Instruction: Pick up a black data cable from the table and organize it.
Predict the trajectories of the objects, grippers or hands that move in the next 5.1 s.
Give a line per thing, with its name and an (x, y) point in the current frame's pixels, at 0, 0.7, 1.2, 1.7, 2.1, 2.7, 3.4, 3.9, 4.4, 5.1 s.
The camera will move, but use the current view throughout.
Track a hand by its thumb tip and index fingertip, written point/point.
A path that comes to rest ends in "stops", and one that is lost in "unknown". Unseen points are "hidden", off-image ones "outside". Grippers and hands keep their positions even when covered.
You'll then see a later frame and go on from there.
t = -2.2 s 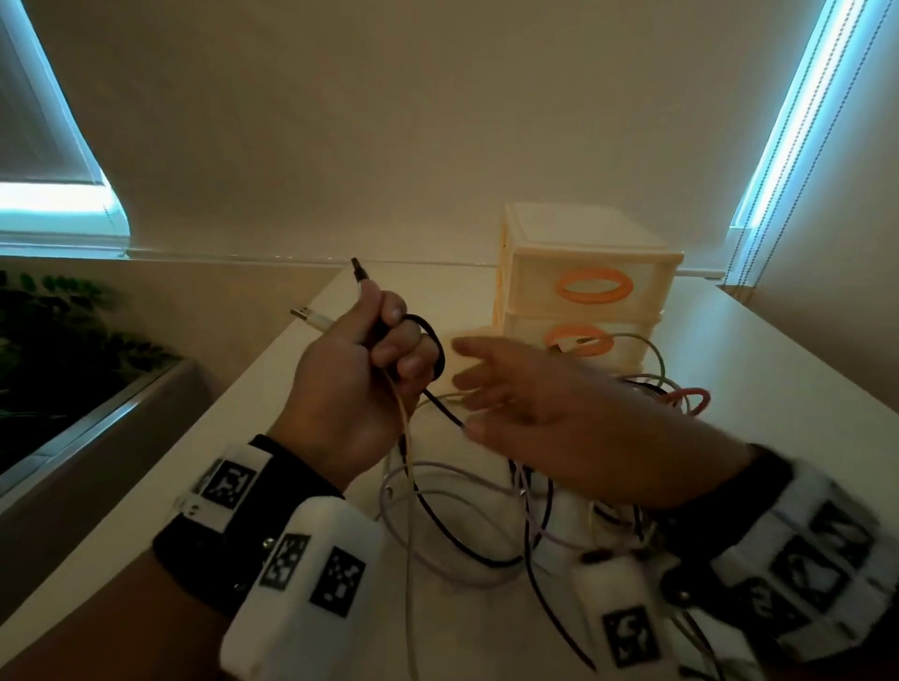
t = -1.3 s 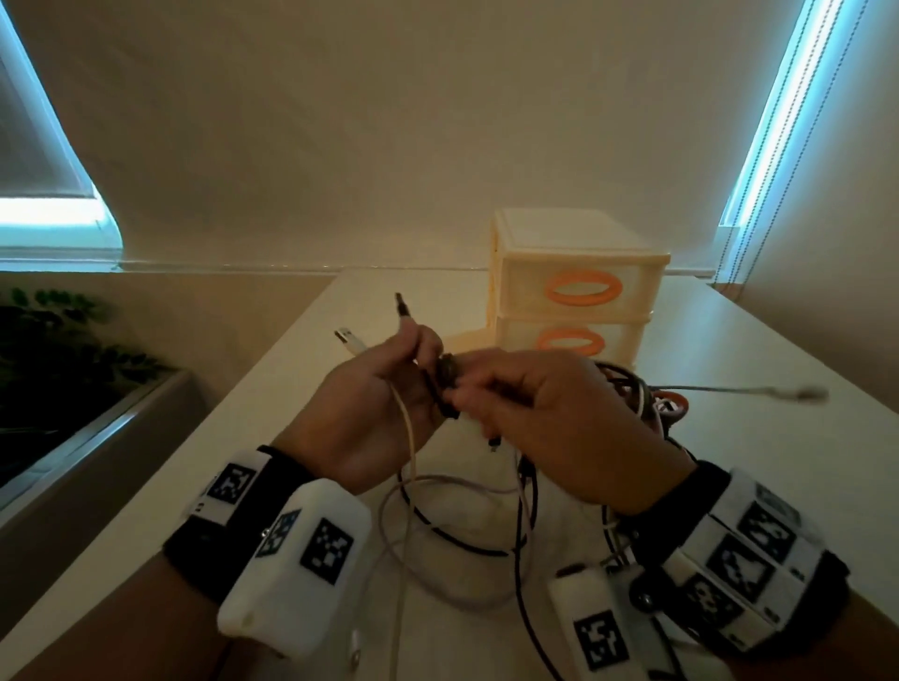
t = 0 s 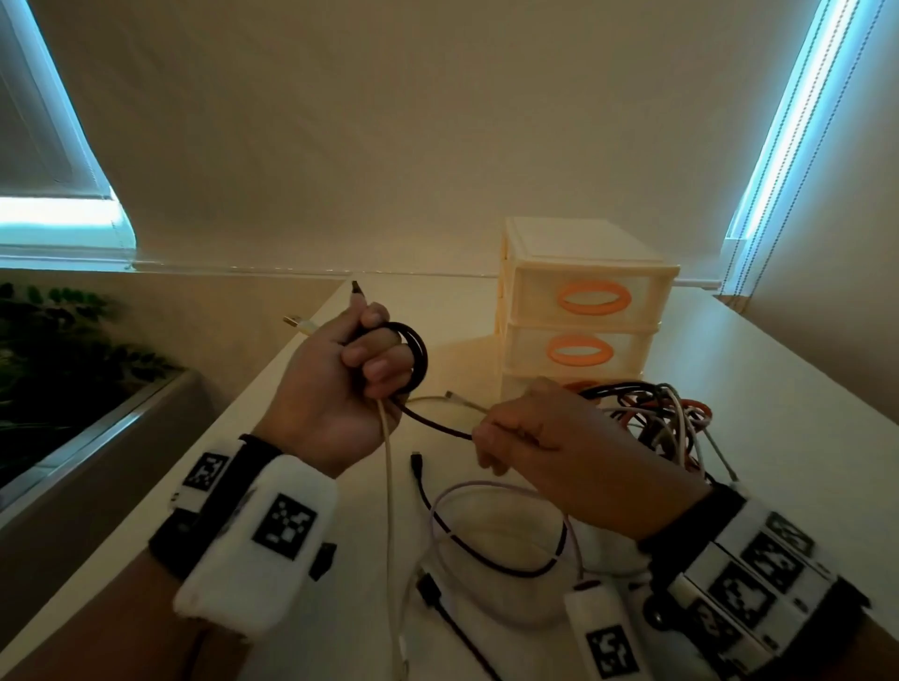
black data cable: (419, 354) (486, 404) (440, 376) (441, 372) (439, 372) (378, 331) (456, 410) (457, 406) (446, 407) (449, 415)
white USB cable: (388, 463) (428, 490) (419, 477) (410, 485) (409, 495) (359, 487) (436, 490) (427, 498) stops
tangle of multicoloured cables: (653, 421) (653, 421) (653, 421) (653, 421) (653, 421) (653, 421) (653, 421) (653, 421) (593, 453) (607, 453)
left hand: (363, 298)/(372, 324) (444, 327)/(448, 378) (402, 316)/(420, 361) (378, 318)/(390, 354) (378, 319)/(389, 355) (313, 291)/(316, 315) (461, 353)/(487, 397) (452, 364)/(478, 395) stops
right hand: (477, 428)/(483, 467) (508, 379)/(507, 395) (466, 378)/(463, 387) (469, 417)/(466, 435) (481, 407)/(473, 423) (501, 383)/(497, 398) (488, 394)/(474, 392) unknown

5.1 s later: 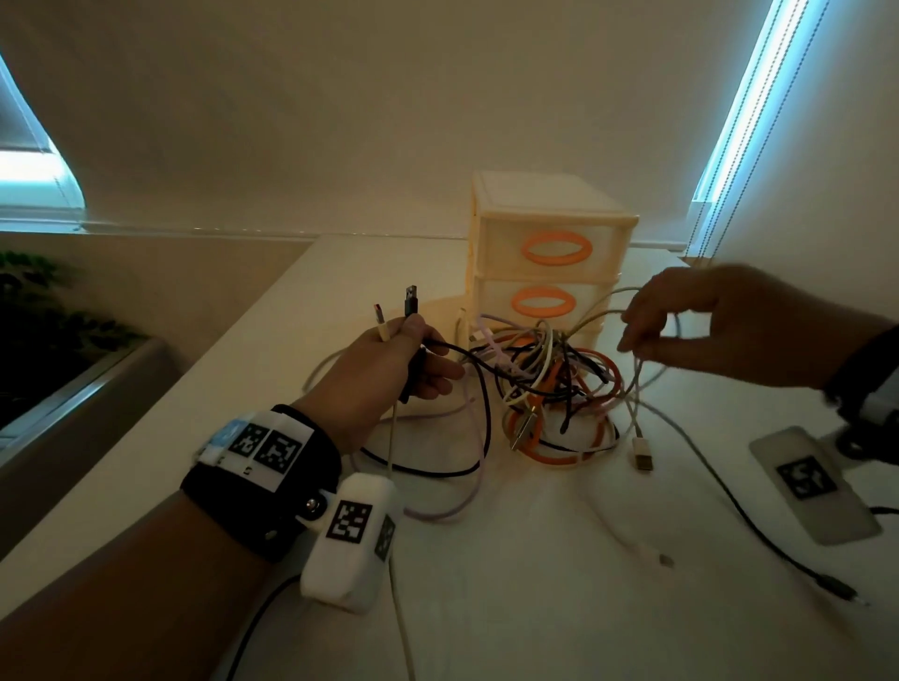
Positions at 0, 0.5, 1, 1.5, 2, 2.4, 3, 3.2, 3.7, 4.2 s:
black data cable: (416, 365) (415, 355) (293, 266) (419, 313) (404, 289) (436, 336) hidden hidden hidden (386, 378)
white USB cable: (392, 442) (399, 446) (338, 420) (405, 430) (373, 404) (376, 422) hidden hidden hidden (367, 423)
tangle of multicoloured cables: (559, 386) (608, 385) (525, 388) (549, 403) stops
left hand: (414, 317)/(440, 347) (411, 318)/(435, 348) (233, 227)/(288, 227) (399, 267)/(440, 294) (336, 236)/(366, 246) (393, 260)/(432, 308) unknown
right hand: (637, 350)/(619, 343) (418, 302)/(412, 276) (499, 375)/(481, 294) (465, 311)/(464, 240) (479, 310)/(468, 317) (480, 301)/(479, 322) unknown

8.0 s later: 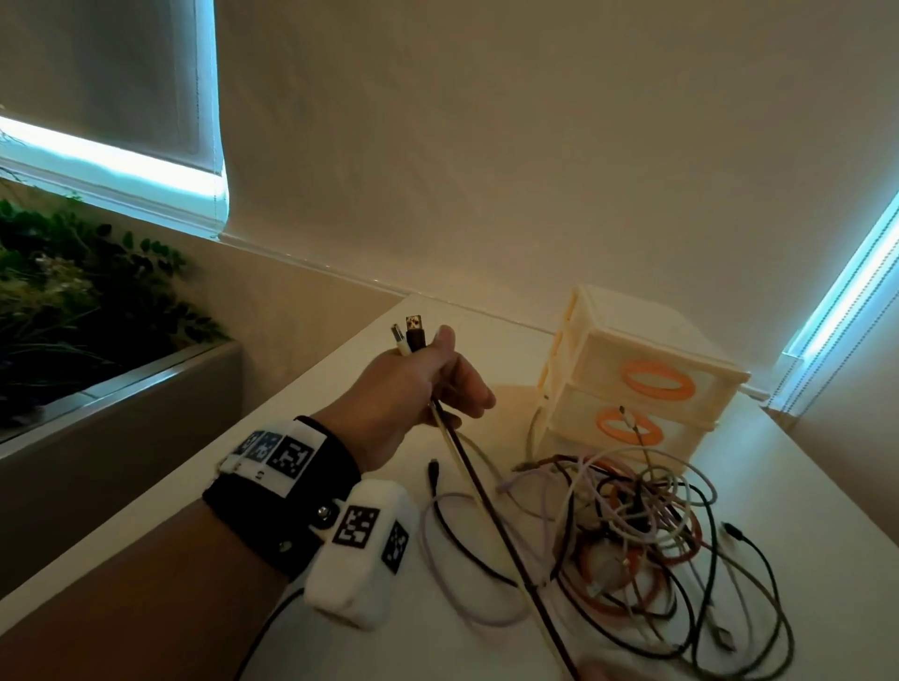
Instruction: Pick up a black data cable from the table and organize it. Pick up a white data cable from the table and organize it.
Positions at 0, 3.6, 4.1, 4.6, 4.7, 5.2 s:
black data cable: hidden hidden hidden hidden (394, 638) (458, 607)
white USB cable: hidden hidden hidden hidden (441, 403) (497, 446)

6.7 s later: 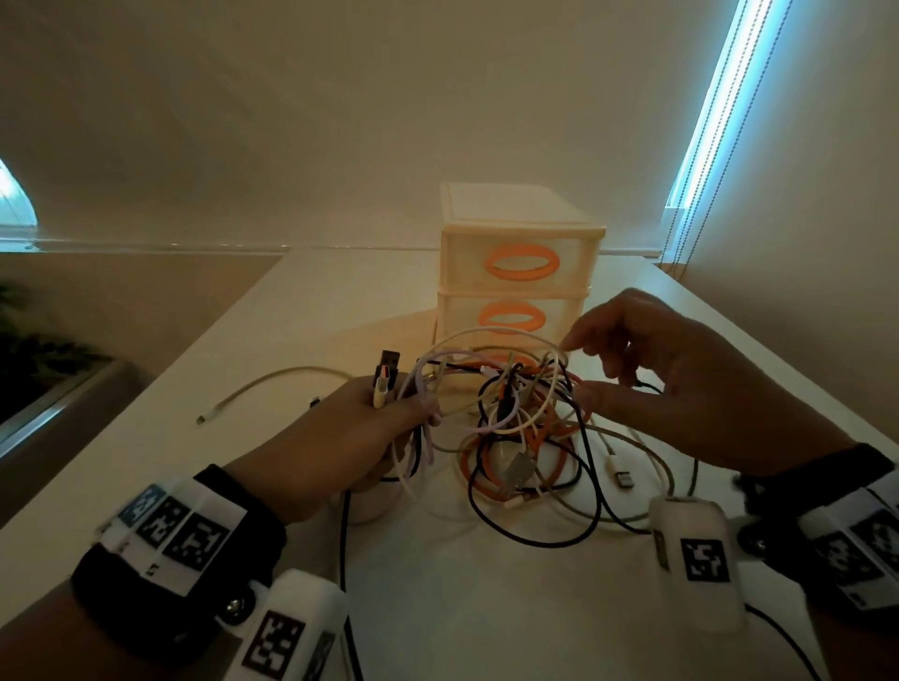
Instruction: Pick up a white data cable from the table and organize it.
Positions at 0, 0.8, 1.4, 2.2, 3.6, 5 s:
black data cable: (344, 541) (309, 526) (290, 543) (245, 609) (262, 527) (314, 471)
white USB cable: (381, 389) (349, 378) (280, 332) (218, 339) (261, 320) (306, 478)
white cable with slim connector: (288, 369) (288, 369) (346, 385) (291, 383) (262, 353) (323, 358)
tangle of multicoloured cables: (513, 428) (507, 420) (537, 442) (605, 395) stops
left hand: (428, 394)/(433, 428) (402, 378)/(397, 433) (320, 334)/(338, 373) (243, 365)/(254, 392) (336, 323)/(335, 376) (279, 286)/(305, 324)
right hand: (577, 395)/(567, 351) (521, 316)/(506, 333) (579, 406)/(569, 408) (595, 332)/(580, 336) (371, 351)/(344, 374) (433, 419)/(435, 453)

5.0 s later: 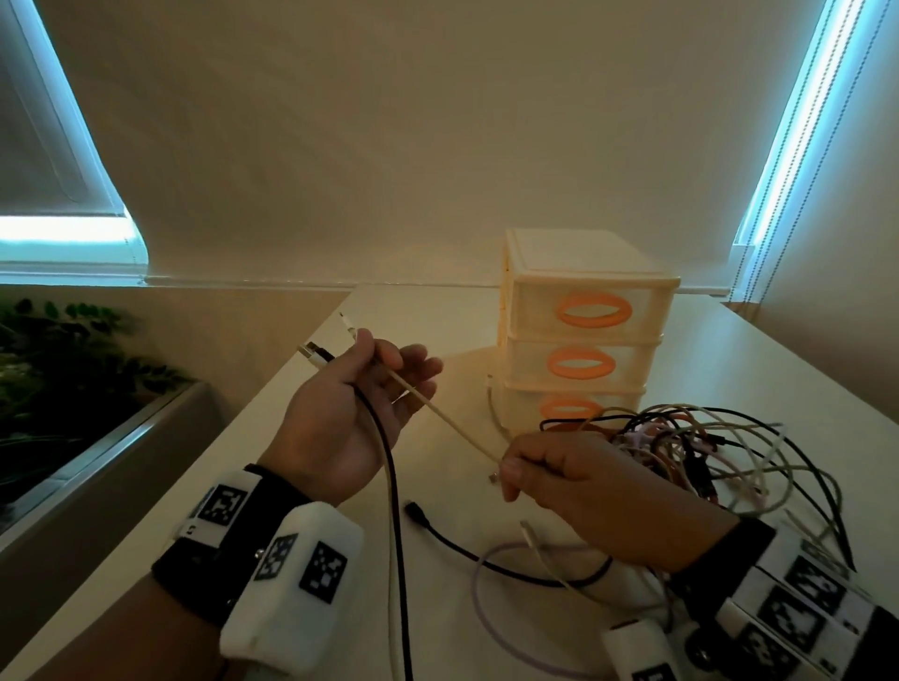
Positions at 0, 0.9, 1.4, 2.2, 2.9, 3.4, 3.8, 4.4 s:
black data cable: (395, 506) (416, 520) (398, 518) (431, 526) (391, 529) (382, 542) (424, 539) (403, 533)
white USB cable: (388, 513) (406, 540) (390, 546) (420, 546) (383, 550) (371, 569) (414, 567) (395, 561)
white cable with slim connector: (435, 410) (443, 408) (427, 406) (464, 430) (440, 409) (458, 432) (448, 420) (452, 401)
left hand: (368, 330)/(392, 366) (412, 334)/(428, 378) (373, 328)/(382, 355) (449, 359)/(450, 409) (393, 335)/(383, 373) (435, 355)/(413, 399) (419, 349)/(427, 395) (397, 338)/(389, 373)
right hand: (508, 462)/(510, 497) (469, 424)/(449, 418) (496, 467)/(495, 493) (478, 424)/(475, 426) (538, 457)/(531, 482) (562, 405)/(582, 439) (467, 465)/(458, 471) (528, 472)/(515, 468)

